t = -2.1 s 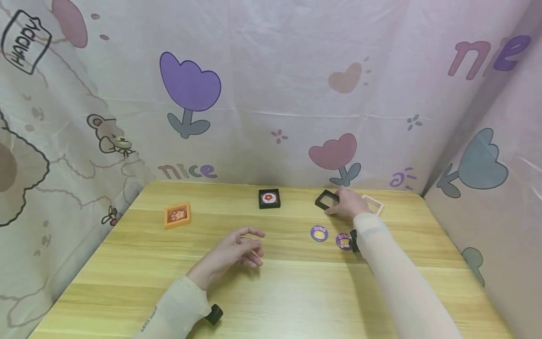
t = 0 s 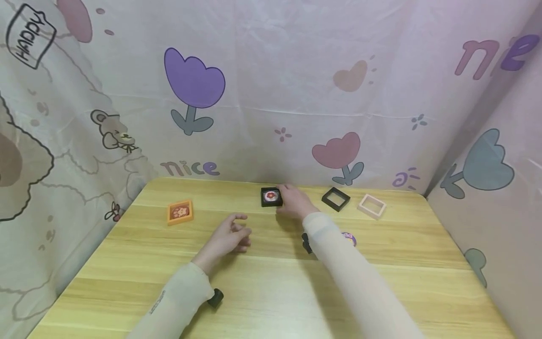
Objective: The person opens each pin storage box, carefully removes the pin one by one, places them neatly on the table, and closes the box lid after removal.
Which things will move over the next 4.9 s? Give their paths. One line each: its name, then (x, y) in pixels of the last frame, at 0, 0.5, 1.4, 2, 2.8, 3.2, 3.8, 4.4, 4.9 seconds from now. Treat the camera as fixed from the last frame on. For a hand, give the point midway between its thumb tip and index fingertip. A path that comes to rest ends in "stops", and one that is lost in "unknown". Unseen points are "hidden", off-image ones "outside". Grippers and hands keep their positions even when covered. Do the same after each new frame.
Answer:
black square pin box: (272, 197) (271, 197) (271, 198) (269, 210) (262, 224) (262, 226) (259, 222) (258, 225) (260, 231)
white pin with red flower: (271, 196) (270, 196) (270, 198) (269, 210) (262, 222) (262, 224) (260, 221) (259, 223) (260, 230)
right hand: (273, 198) (275, 199) (267, 197) (266, 213) (259, 229) (259, 231) (260, 224) (260, 226) (255, 230)

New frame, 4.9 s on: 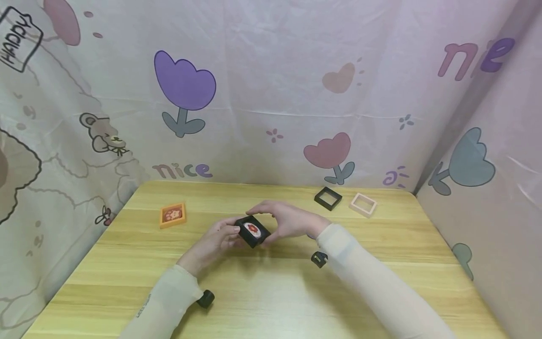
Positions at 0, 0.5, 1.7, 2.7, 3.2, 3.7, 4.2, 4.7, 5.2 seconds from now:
left hand: (239, 227) (237, 220) (244, 231) (246, 234) (246, 235) (247, 235) (244, 235) (241, 228) (243, 228)
right hand: (248, 231) (251, 234) (256, 236) (256, 241) (258, 242) (259, 245) (257, 243) (250, 223) (255, 213)

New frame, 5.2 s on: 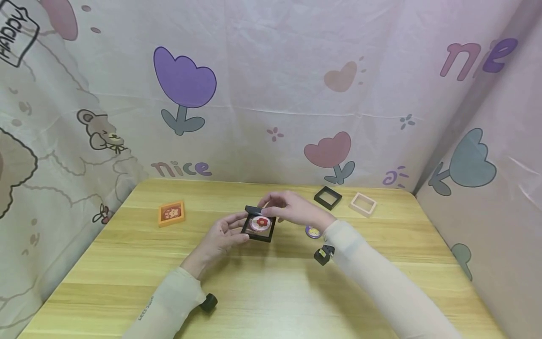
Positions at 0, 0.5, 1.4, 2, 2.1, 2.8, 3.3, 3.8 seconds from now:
black square pin box: (259, 225) (260, 223) (257, 224) (256, 227) (256, 228) (255, 229) (252, 226) (248, 222)
white pin with red flower: (261, 223) (261, 223) (258, 227) (257, 231) (257, 232) (256, 232) (252, 229) (248, 225)
left hand: (243, 227) (243, 227) (242, 221) (243, 220) (244, 221) (244, 222) (239, 218) (233, 214)

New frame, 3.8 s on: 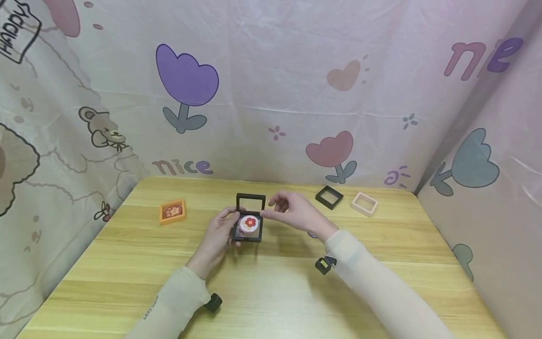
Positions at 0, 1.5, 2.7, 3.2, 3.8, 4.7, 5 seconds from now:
black square pin box: (249, 220) (246, 218) (236, 216) (240, 218) (242, 218) (248, 219) (254, 222)
white pin with red flower: (249, 224) (248, 221) (283, 211) (291, 229) stops
left hand: (235, 213) (233, 211) (220, 210) (223, 212) (227, 212) (232, 213) (238, 215)
right hand: (260, 211) (237, 224) (272, 216) (281, 234) (280, 236) (268, 223) (263, 205)

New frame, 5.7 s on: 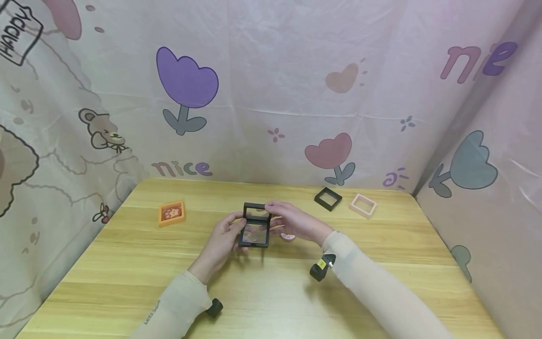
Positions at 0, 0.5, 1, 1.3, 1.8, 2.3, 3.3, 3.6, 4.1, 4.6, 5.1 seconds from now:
black square pin box: (256, 227) (260, 224) (262, 229) (262, 231) (261, 230) (262, 230) (259, 227) (258, 228) (258, 219) (274, 198) (285, 197)
left hand: (242, 219) (248, 231) (251, 235) (252, 237) (250, 234) (246, 229) (245, 230) (244, 230) (236, 222) (232, 227) (232, 230)
right hand: (256, 211) (261, 210) (260, 215) (260, 222) (259, 231) (258, 233) (258, 230) (257, 230) (257, 222) (273, 200) (284, 203)

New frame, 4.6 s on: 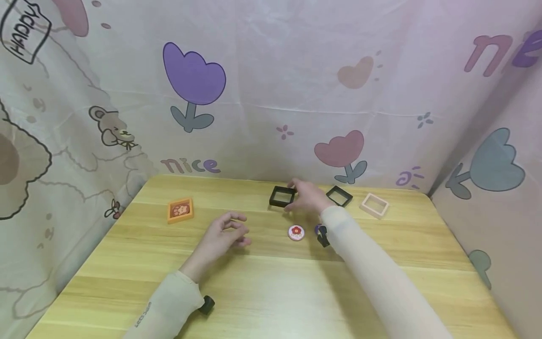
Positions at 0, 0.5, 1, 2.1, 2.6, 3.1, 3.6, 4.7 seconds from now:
black square pin box: (282, 197) (293, 196) stops
left hand: (239, 226) (239, 229) (241, 230) (187, 193) (159, 193) (151, 202) (155, 210) (168, 222)
right hand: (281, 199) (292, 201) (294, 202) (265, 201) (241, 222) (225, 237) (222, 242) (224, 247)

